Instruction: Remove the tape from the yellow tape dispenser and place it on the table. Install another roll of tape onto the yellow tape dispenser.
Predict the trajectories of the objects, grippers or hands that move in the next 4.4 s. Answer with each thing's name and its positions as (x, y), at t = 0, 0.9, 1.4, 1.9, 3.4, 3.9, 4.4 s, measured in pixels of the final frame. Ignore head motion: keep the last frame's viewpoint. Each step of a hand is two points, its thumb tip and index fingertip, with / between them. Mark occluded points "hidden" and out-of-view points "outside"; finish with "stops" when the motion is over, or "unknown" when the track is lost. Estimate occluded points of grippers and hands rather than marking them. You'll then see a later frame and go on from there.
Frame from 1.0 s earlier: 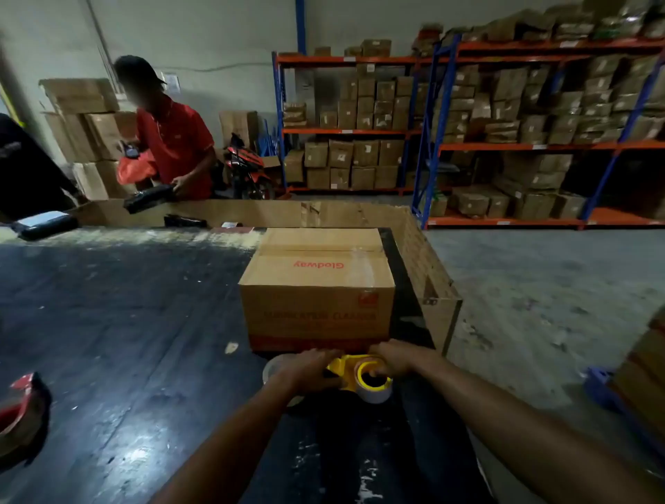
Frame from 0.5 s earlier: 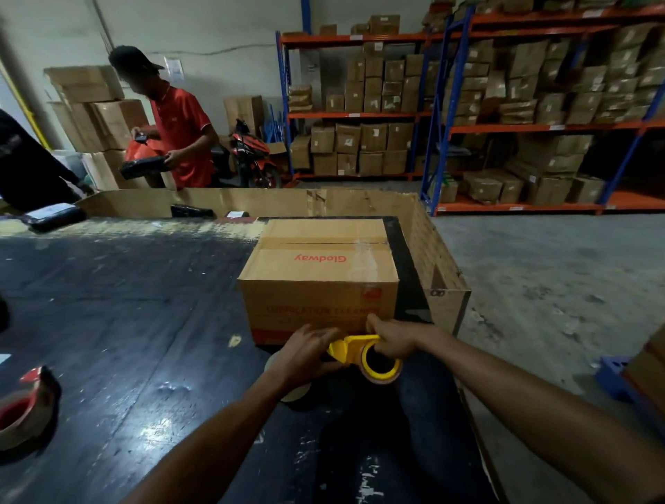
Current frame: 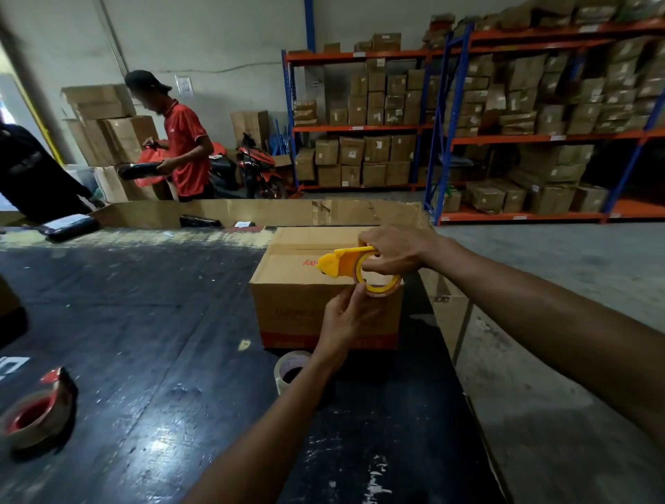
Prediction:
yellow tape dispenser: (355, 266) (358, 260) (357, 257) (350, 264) (326, 271) (321, 248) (345, 260)
thin whitish tape roll: (378, 276) (377, 287) (379, 376) stops
full clear yellowish tape roll: (293, 372) (293, 372) (293, 372) (293, 372) (339, 293) (332, 271) (362, 280)
left hand: (367, 288)/(374, 284) (362, 302)/(364, 298) (370, 371)/(364, 390) (353, 356)/(342, 382) (371, 306)/(308, 271) (373, 276)/(298, 253) (336, 283)/(351, 282)
right hand: (358, 261)/(368, 255) (347, 244)/(370, 223) (345, 234)/(377, 220) (338, 242)/(365, 230) (315, 247)/(353, 240) (330, 260)/(331, 235) (365, 264)/(351, 235)

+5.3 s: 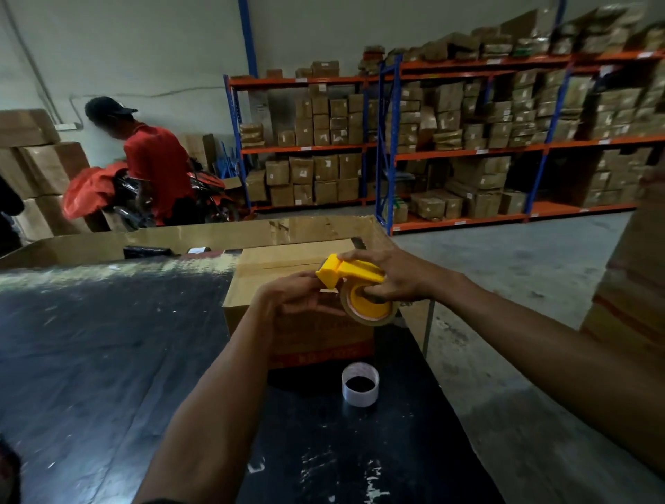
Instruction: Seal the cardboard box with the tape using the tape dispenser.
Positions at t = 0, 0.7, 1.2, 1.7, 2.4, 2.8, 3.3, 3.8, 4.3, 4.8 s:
yellow tape dispenser: (351, 281) (342, 268) (339, 264) (336, 264) (340, 270) (344, 282) (349, 298) (351, 327) (299, 367) (275, 383)
full clear yellowish tape roll: (369, 300) (355, 287) (351, 275) (348, 267) (352, 273) (357, 284) (362, 303) (366, 331) (313, 375) (288, 393)
left hand: (334, 280)/(349, 280) (331, 249)/(335, 257) (333, 251)/(331, 255) (332, 254)/(330, 255) (331, 248)/(324, 249) (338, 266)/(343, 255) (348, 269)/(342, 255) (348, 269)/(343, 255) (290, 272)/(288, 263) (272, 281)/(267, 269)
right hand: (360, 286)/(341, 249) (333, 266)/(342, 249) (333, 259)/(345, 256) (327, 253)/(341, 250) (331, 260)/(348, 254) (333, 270)/(351, 260) (337, 285)/(359, 276) (348, 311)/(359, 316) (303, 362)/(303, 352) (284, 379)/(284, 369)

